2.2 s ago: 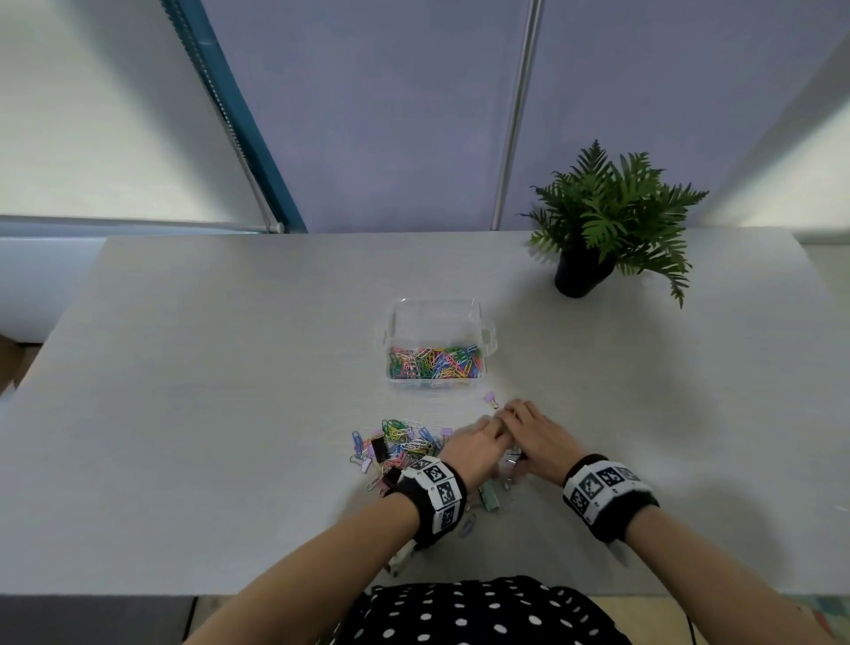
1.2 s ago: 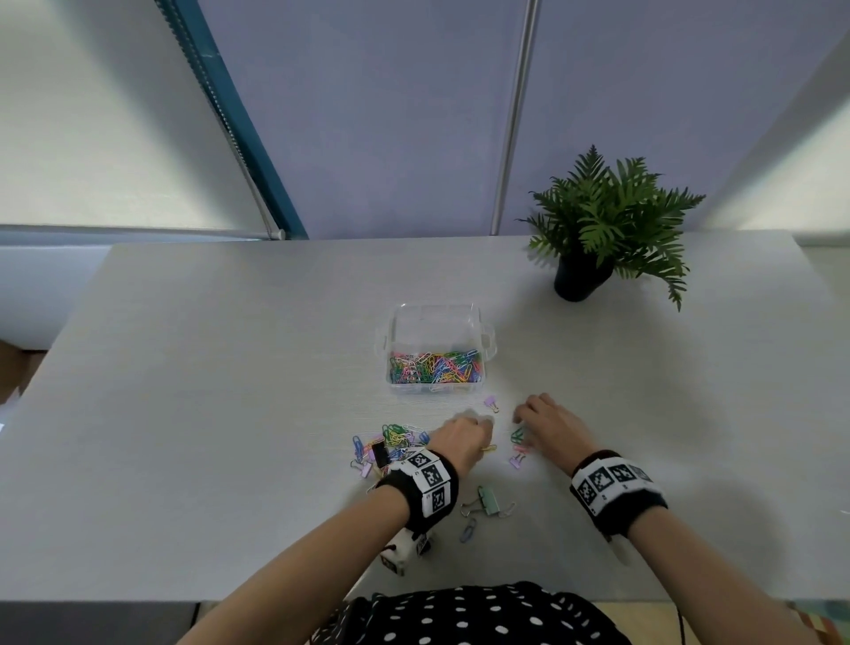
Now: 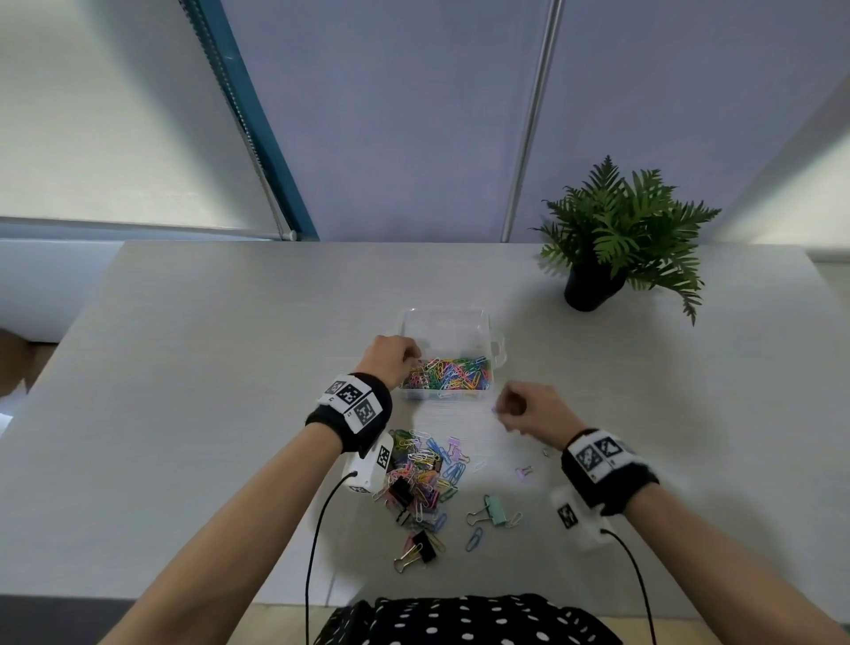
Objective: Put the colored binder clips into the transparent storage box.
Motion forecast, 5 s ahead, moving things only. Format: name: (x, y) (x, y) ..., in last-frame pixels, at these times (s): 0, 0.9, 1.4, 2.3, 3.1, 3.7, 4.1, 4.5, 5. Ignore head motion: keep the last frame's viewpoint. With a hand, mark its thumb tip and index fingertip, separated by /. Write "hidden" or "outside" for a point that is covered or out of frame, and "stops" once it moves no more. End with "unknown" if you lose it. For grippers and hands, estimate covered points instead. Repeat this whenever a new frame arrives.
left hand: (410, 354)/(416, 353) (395, 364)/(388, 350) (398, 365)/(391, 349) (398, 365)/(393, 347) (399, 364)/(395, 347) (400, 365)/(398, 345) (399, 366)/(396, 347) (395, 349)/(387, 331) (409, 335)/(411, 334)
right hand: (500, 418)/(502, 413) (475, 328)/(476, 335) (463, 329)/(458, 327) (461, 351)/(466, 356) (472, 355)/(453, 349) (455, 349)/(446, 346) (455, 355)/(441, 350) (451, 354)/(450, 347) (461, 337)/(448, 334)

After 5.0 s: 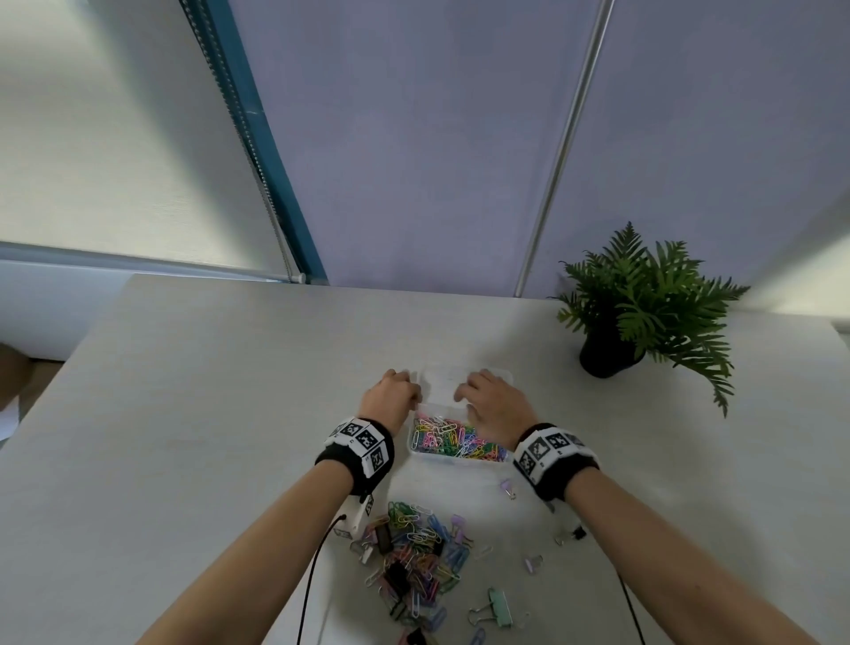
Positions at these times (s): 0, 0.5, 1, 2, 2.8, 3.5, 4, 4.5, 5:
transparent storage box: (461, 415) (465, 414) (462, 420) (458, 421) (458, 437) stops
small black binder clip: hidden hidden hidden hidden hidden hidden (486, 567) (451, 575) (451, 575)
left hand: (415, 398)/(418, 396) (412, 398)/(418, 401) (418, 399)/(419, 395) (413, 410)/(412, 407) (413, 534)/(415, 497) (397, 508)/(400, 508) (406, 479)/(412, 482) (426, 432)/(439, 432) (414, 499)/(425, 494)
right hand: (471, 406)/(457, 400) (435, 440)/(415, 413) (500, 409)/(500, 408) (496, 412)/(500, 409) (421, 552)/(423, 490) (460, 545)/(461, 535) (477, 527)/(478, 528) (486, 480)/(480, 479) (458, 513)/(448, 509)

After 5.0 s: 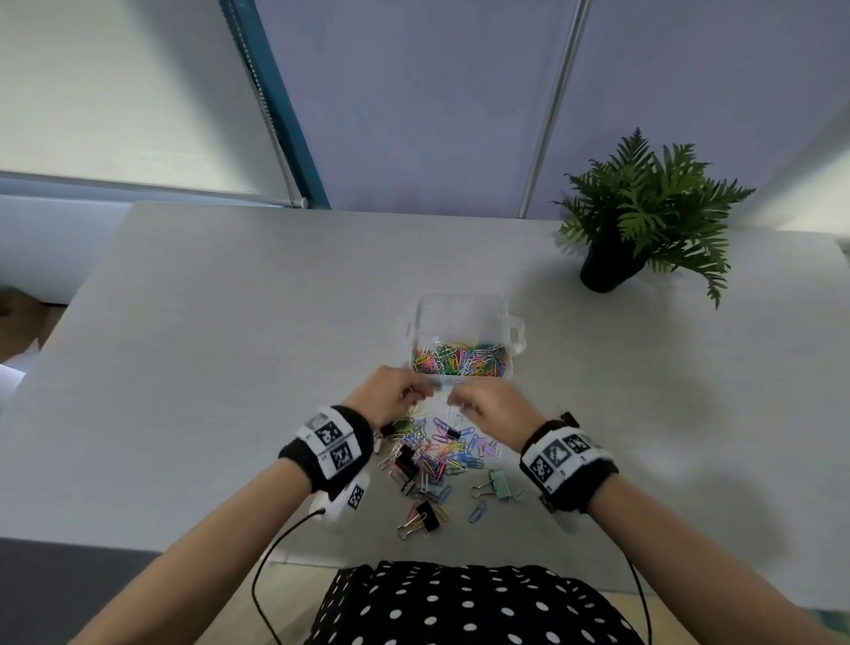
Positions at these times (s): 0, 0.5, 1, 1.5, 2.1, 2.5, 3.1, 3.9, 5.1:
left hand: (420, 393)/(430, 390) (454, 455)/(450, 419) (443, 431)/(444, 424) (442, 337)/(446, 332) (420, 395)/(417, 378) (435, 417)/(443, 401) (436, 421)/(450, 421) (451, 404)/(460, 401) (459, 411)/(467, 412)
right hand: (461, 403)/(452, 401) (477, 447)/(469, 438) (486, 439)/(487, 434) (492, 355)/(489, 349) (458, 462)/(446, 432) (471, 479)/(465, 461) (498, 465)/(487, 454) (493, 417)/(480, 404) (497, 433)/(502, 435)

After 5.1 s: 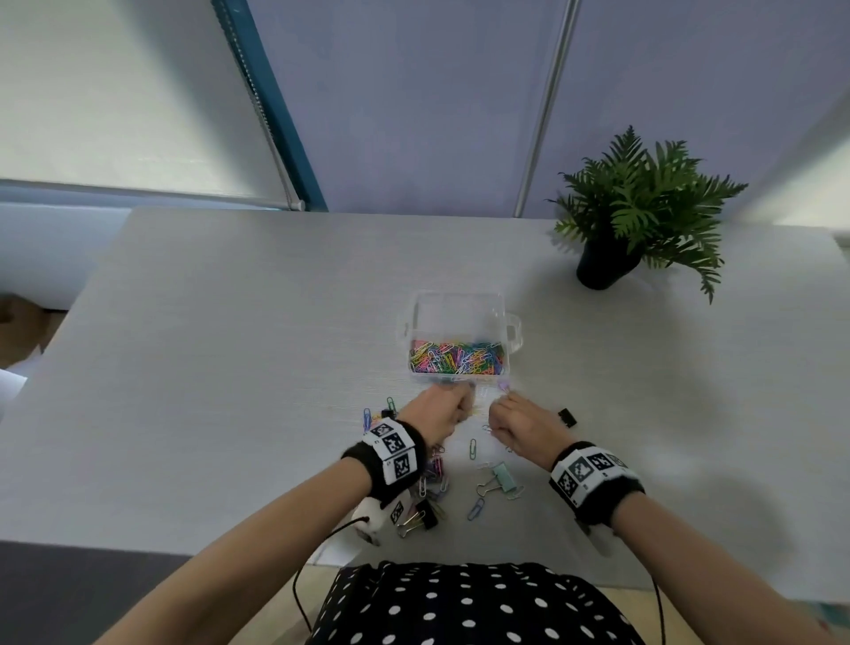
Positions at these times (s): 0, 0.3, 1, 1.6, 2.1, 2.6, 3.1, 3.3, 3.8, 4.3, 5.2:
mint green binder clip: (503, 477) (503, 477) (503, 477) (503, 477) (503, 477) (503, 477) (503, 477) (503, 477) (514, 451) (521, 431) (509, 456)
left hand: (457, 410)/(464, 411) (444, 339)/(447, 340) (446, 403)/(458, 396) (435, 405)/(440, 387) (454, 434)/(477, 421) (450, 435)/(470, 422) (427, 342)/(440, 341) (439, 362)/(458, 348) (427, 534)/(442, 532) (477, 495)/(496, 481) (454, 499)/(460, 497)
right hand: (495, 431)/(500, 433) (487, 457)/(480, 432) (500, 435)/(485, 432) (477, 352)/(470, 346) (501, 404)/(488, 397) (473, 417)/(464, 411) (472, 358)/(473, 357) (482, 373)/(470, 366) (495, 460)/(489, 462) (540, 438)/(529, 424) (519, 507)/(521, 497)

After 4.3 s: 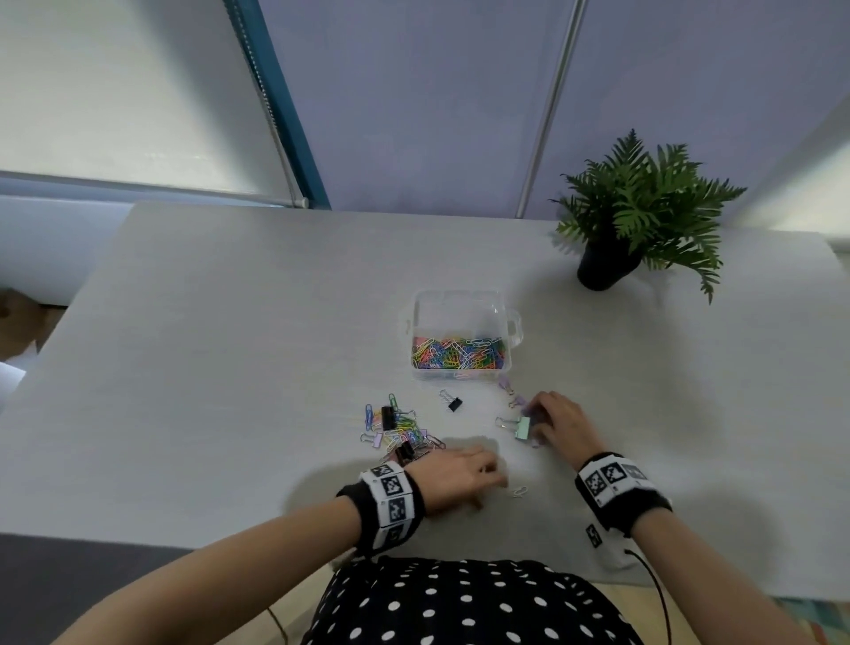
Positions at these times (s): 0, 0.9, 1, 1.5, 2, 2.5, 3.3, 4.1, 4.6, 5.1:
mint green binder clip: (522, 428) (513, 452) stops
left hand: (478, 490)/(497, 477) (455, 495)/(461, 492) (453, 487)/(461, 488) (410, 402)/(415, 401) (401, 416)/(407, 408) (395, 403)/(397, 401) (429, 355)/(448, 344) (430, 417)/(440, 410) (423, 465)/(440, 450) (429, 440)/(428, 433)
right hand: (540, 436)/(530, 421) (519, 503)/(522, 493) (514, 493)/(518, 488) (447, 421)/(444, 426) (417, 437)/(420, 429) (452, 415)/(452, 417) (474, 367)/(455, 354) (474, 436)/(460, 426) (478, 450)/(463, 432) (472, 437)/(479, 437)

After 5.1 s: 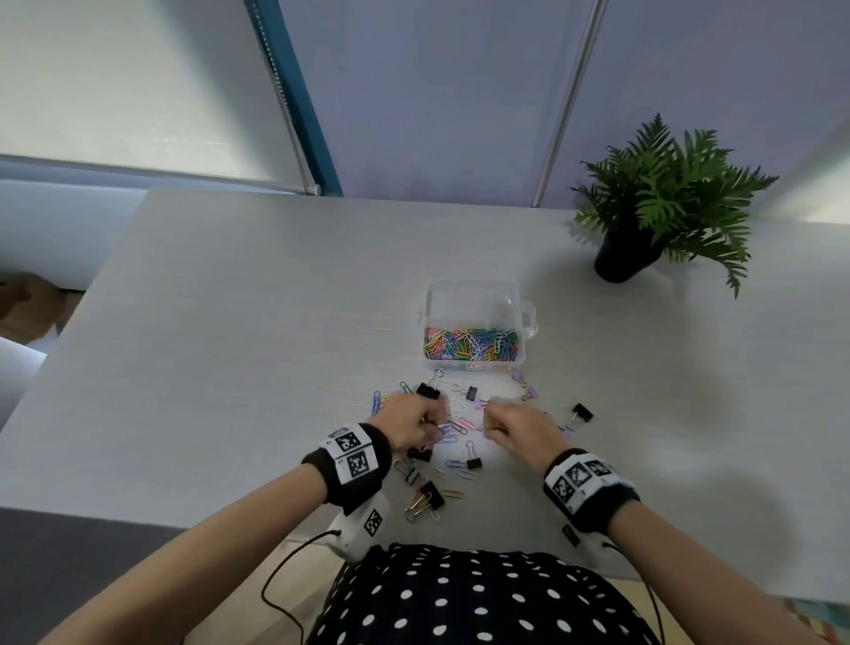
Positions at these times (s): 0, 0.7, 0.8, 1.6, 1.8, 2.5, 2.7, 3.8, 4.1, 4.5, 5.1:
large black binder clip: (432, 496) (432, 496) (432, 496) (432, 496) (432, 496) (432, 496) (432, 496) (432, 496) (432, 496) (432, 496) (454, 462)
left hand: (441, 431)/(439, 424) (434, 329)/(449, 326) (435, 364)/(448, 368) (441, 397)/(455, 382) (439, 403)/(454, 389) (461, 340)/(472, 331) (431, 444)/(439, 431) (410, 457)/(418, 452) (415, 490)/(423, 480) (432, 438)/(436, 439) (452, 468)/(462, 441)
right hand: (484, 429)/(490, 429) (499, 347)/(491, 347) (481, 384)/(478, 385) (467, 470)/(466, 436) (476, 431)/(465, 412) (486, 337)/(488, 332) (470, 452)/(464, 439) (462, 473)/(453, 471) (468, 475)/(469, 474) (462, 494)/(456, 488) (477, 464)/(473, 450)

